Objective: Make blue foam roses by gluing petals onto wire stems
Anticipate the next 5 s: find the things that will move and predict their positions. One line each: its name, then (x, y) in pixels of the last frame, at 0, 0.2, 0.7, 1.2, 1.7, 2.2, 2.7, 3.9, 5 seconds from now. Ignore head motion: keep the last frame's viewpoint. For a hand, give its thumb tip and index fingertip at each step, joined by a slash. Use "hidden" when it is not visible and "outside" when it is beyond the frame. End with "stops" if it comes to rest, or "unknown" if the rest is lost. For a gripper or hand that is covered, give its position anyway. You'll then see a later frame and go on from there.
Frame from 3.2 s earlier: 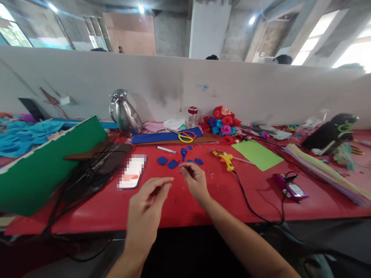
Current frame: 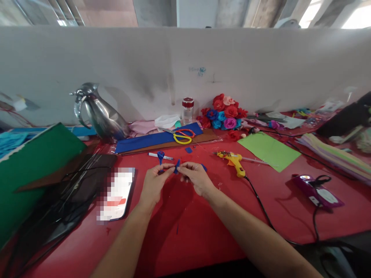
blue foam rose bud on wire stem: (161, 156) (160, 158) (161, 160) (161, 161) (162, 163) (153, 158) (157, 157) (147, 159) (152, 159)
blue foam petal: (177, 166) (178, 165) (180, 165) (179, 167) (179, 169) (169, 166) (174, 170) (172, 168) (170, 171)
left hand: (176, 168)/(175, 167) (177, 169)/(176, 166) (179, 169)/(178, 169) (177, 169)/(175, 176) (176, 171)/(178, 172) (166, 166)/(166, 170) (174, 165)/(175, 168) (172, 166)/(170, 165) (175, 169)/(173, 170)
right hand: (176, 168)/(178, 171) (177, 167)/(178, 171) (179, 170)/(178, 171) (178, 172)/(178, 172) (180, 172)/(180, 174) (183, 170)/(183, 171) (181, 173)/(183, 172) (179, 168)/(177, 168) (178, 170)/(178, 171)

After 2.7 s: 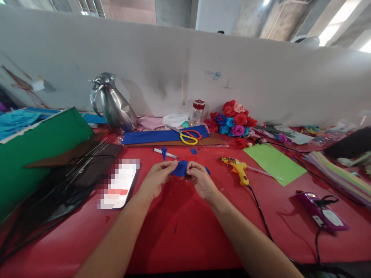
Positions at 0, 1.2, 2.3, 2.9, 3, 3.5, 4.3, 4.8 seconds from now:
blue foam rose bud on wire stem: (164, 153) (155, 154) (159, 154) (160, 154) (160, 154) (158, 153) (158, 153) (162, 156)
blue foam petal: (180, 168) (178, 166) (177, 168) (177, 168) (177, 168) (178, 166) (181, 161) (186, 160)
left hand: (180, 163)/(180, 166) (178, 163)/(176, 163) (181, 167)/(179, 168) (182, 168)/(179, 168) (182, 167)/(179, 168) (179, 162)/(177, 160) (180, 167)/(176, 157) (188, 170)/(184, 165)
right hand: (186, 172)/(188, 172) (184, 167)/(182, 166) (184, 168)/(183, 170) (183, 170)/(183, 171) (184, 169)/(184, 171) (186, 166)/(187, 168) (185, 166)/(186, 169) (185, 173)/(182, 170)

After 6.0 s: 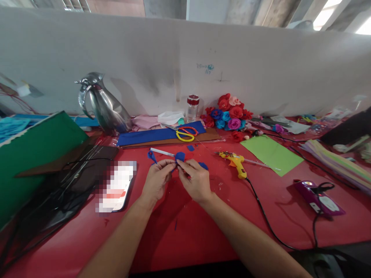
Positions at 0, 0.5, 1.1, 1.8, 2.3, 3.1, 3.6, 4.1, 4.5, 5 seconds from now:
blue foam rose bud on wire stem: (152, 156) (158, 158) (155, 154) (157, 156) (162, 157) (163, 155) (155, 156) (180, 164) (181, 166) (184, 166)
blue foam petal: (179, 160) (178, 161) (174, 162) (175, 163) (175, 164) (177, 161) (171, 167) (187, 188) (184, 192) (184, 192)
blue foam petal: hidden hidden hidden hidden hidden (187, 158) (186, 157) (194, 168) stops
yellow hot glue gun: (237, 163) (237, 163) (237, 163) (237, 163) (237, 163) (237, 163) (237, 163) (241, 165) (245, 166) (213, 197)
left hand: (178, 166)/(176, 165) (179, 166)/(179, 166) (180, 164)/(175, 156) (180, 165)/(178, 165) (179, 167)/(179, 167) (172, 166)/(171, 170) (172, 160)/(173, 158) (188, 186)/(186, 185) (185, 188)/(184, 185) (182, 188)/(184, 185)
right hand: (181, 168)/(174, 161) (183, 166)/(179, 166) (184, 161)/(185, 161) (183, 166)/(178, 164) (182, 165)/(179, 167) (193, 158)/(193, 160) (193, 155)/(193, 159) unknown

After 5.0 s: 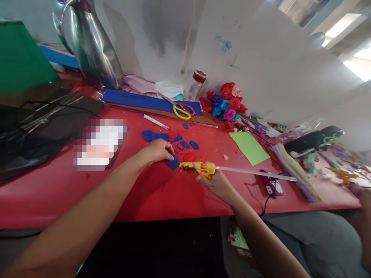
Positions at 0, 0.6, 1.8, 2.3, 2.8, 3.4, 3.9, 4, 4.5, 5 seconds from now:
blue foam rose bud on wire stem: (177, 140) (179, 142) (179, 141) (175, 136) (171, 124) (182, 126) (183, 129) (183, 129) (184, 130) (187, 130)
blue foam petal: (173, 163) (173, 162) (174, 162) (176, 156) (181, 141) (191, 131) stops
yellow hot glue gun: (202, 168) (199, 168) (212, 155) (219, 149) stops
left hand: (172, 159)/(173, 157) (171, 162)/(173, 158) (171, 162)/(173, 158) (174, 154)/(173, 152) (176, 137)/(172, 137) (186, 135)/(180, 147) (186, 137)/(179, 150) stops
right hand: (193, 175)/(192, 172) (190, 174)/(188, 169) (202, 157)/(206, 167) (206, 147)/(204, 148) (183, 140)/(182, 148) (194, 128)/(189, 136) (193, 128)/(189, 140) (194, 128)/(190, 141) (193, 129)/(188, 144) (194, 128)/(190, 145)

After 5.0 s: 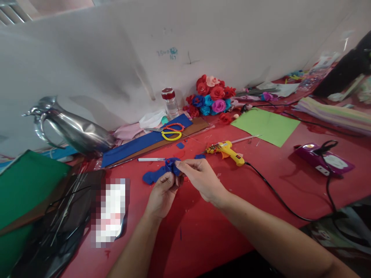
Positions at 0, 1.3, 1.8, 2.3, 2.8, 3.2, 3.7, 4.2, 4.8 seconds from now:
blue foam petal: (175, 166) (173, 168) (173, 168) (171, 169) (171, 169) (173, 167) (172, 169) (168, 169) (174, 167)
left hand: (174, 174)/(175, 187) (171, 173)/(169, 172) (171, 174)/(169, 173) (171, 175)/(168, 173) (171, 175)/(168, 173) (172, 175)/(170, 173) (171, 175)/(169, 176) (169, 173)/(166, 175) (173, 173)/(171, 176)
right hand: (174, 161)/(180, 181) (170, 174)/(168, 173) (170, 173)/(168, 176) (172, 171)/(170, 165) (169, 176)/(168, 176) (171, 173)/(169, 172) (170, 174)/(169, 174) (172, 174)/(172, 170) (171, 173)/(171, 172)

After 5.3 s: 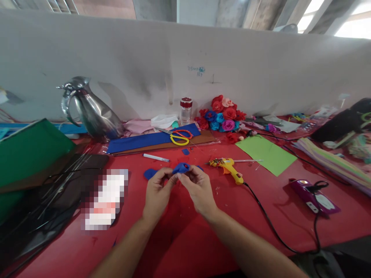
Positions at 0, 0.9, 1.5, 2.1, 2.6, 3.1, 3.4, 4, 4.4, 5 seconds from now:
left hand: (181, 176)/(177, 176) (178, 175)/(175, 172) (178, 177)/(173, 174) (181, 178)/(176, 174) (177, 175)/(172, 170) (179, 175)/(176, 172) (174, 172)/(173, 171) (177, 173)/(174, 173) stops
right hand: (178, 175)/(179, 173) (179, 174)/(178, 175) (188, 167)/(186, 172) (187, 169)/(189, 174) (178, 177)/(178, 173) (181, 174)/(179, 174) (182, 172)/(182, 173) (178, 174)/(177, 175) (178, 174)/(175, 173) (178, 177)/(172, 177)

